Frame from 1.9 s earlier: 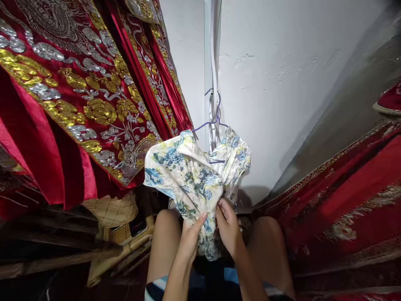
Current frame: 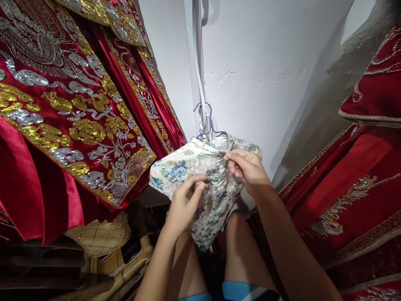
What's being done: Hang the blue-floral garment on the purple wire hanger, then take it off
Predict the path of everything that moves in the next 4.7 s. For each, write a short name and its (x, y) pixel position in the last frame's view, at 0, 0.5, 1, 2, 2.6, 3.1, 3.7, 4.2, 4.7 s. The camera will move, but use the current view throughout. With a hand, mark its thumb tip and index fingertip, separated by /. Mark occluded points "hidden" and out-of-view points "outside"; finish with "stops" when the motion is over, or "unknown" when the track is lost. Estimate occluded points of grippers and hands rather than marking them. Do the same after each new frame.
white blue-floral garment: (206, 182) (210, 183) (212, 187) (240, 241) (235, 266) (204, 225) (208, 209) (218, 200) (212, 198)
purple wire hanger: (207, 134) (207, 134) (207, 134) (207, 134) (207, 134) (207, 134) (207, 134) (207, 134) (222, 146)
left hand: (204, 187)/(208, 180) (195, 148)/(196, 151) (166, 198)/(167, 196) (266, 283)/(279, 286) (219, 282)/(223, 287) (179, 239)/(178, 237) (167, 211)/(173, 205) (167, 180)/(167, 191) (181, 148)/(177, 145)
right hand: (225, 151)/(224, 160) (213, 172)/(218, 181) (225, 207)/(231, 222) unknown

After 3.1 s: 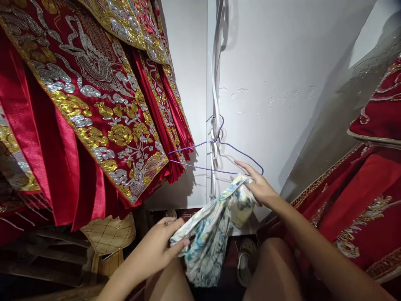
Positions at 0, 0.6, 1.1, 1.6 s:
white blue-floral garment: (212, 230) (216, 215) (226, 207) (221, 204)
purple wire hanger: (215, 155) (215, 155) (215, 155) (236, 154)
left hand: (188, 241)/(185, 239) (177, 212)/(181, 208) (178, 182)/(177, 194) (194, 153)/(190, 150)
right hand: (240, 183)/(232, 165) (240, 178)/(231, 173) (263, 174)/(267, 177) (257, 176)/(255, 179)

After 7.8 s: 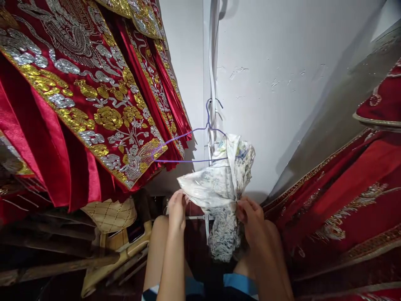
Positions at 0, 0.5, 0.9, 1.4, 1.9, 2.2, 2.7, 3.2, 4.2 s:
white blue-floral garment: (222, 191) (228, 226) (213, 239) (214, 244) (206, 209) (199, 202) (207, 192) (204, 195) (226, 181)
purple wire hanger: (204, 144) (204, 144) (204, 144) (204, 144) (204, 144) (204, 144) (204, 144) (214, 143) (215, 134)
left hand: (183, 188)/(184, 191) (227, 218)/(229, 229) (247, 244)/(250, 252) (207, 224)/(210, 212) (179, 217)/(173, 224) (170, 195)/(169, 194) (172, 170)/(171, 176) (178, 153)/(185, 145) (189, 153)/(186, 141)
right hand: (238, 200)/(244, 212) (226, 212)/(226, 222) unknown

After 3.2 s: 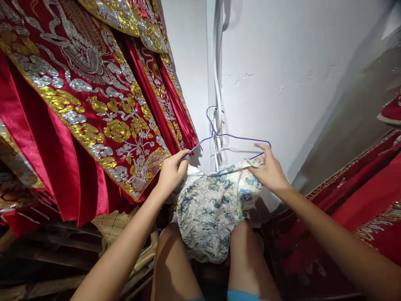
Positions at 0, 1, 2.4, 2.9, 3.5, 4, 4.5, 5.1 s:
white blue-floral garment: (213, 205) (235, 189) (196, 217) (210, 196) (221, 194) (212, 194) (197, 192) (225, 187)
purple wire hanger: (222, 150) (228, 140) (217, 167) (213, 143) (212, 148) (224, 149) stops
left hand: (185, 160)/(192, 152) (196, 160)/(192, 147) unknown
right hand: (247, 167)/(251, 149) (263, 150)/(251, 157) (272, 170)/(272, 182) (269, 153)/(270, 163) (277, 154)/(274, 159) (277, 184)/(278, 187) (222, 195)/(224, 207) (230, 218)/(238, 232)

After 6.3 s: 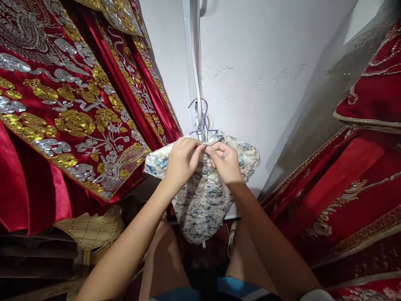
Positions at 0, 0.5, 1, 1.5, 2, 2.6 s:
white blue-floral garment: (202, 184) (205, 179) (215, 210) (204, 245) (197, 214) (196, 198)
purple wire hanger: (204, 131) (204, 131) (204, 131) (204, 131) (204, 131) (211, 146)
left hand: (203, 146)/(203, 147) (157, 168)/(156, 176) (180, 196)/(185, 197) (209, 212)/(217, 203) (166, 214)/(157, 223) (162, 164)/(163, 166)
right hand: (205, 148)/(207, 156) (205, 192)/(208, 200) (229, 211)/(236, 224) (218, 212)/(205, 224) (218, 165)/(214, 154) (234, 168)/(235, 171)

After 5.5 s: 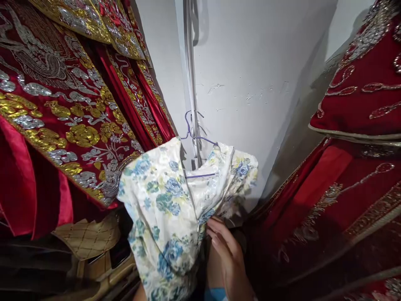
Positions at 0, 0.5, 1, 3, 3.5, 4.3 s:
white blue-floral garment: (182, 209) (178, 200) (186, 196) (195, 189) (211, 233) (207, 243)
right hand: (212, 236)/(208, 219) (201, 219)/(202, 218) (200, 224)/(205, 234) (198, 203)/(204, 208) (223, 237)/(227, 254) (213, 229)/(213, 224)

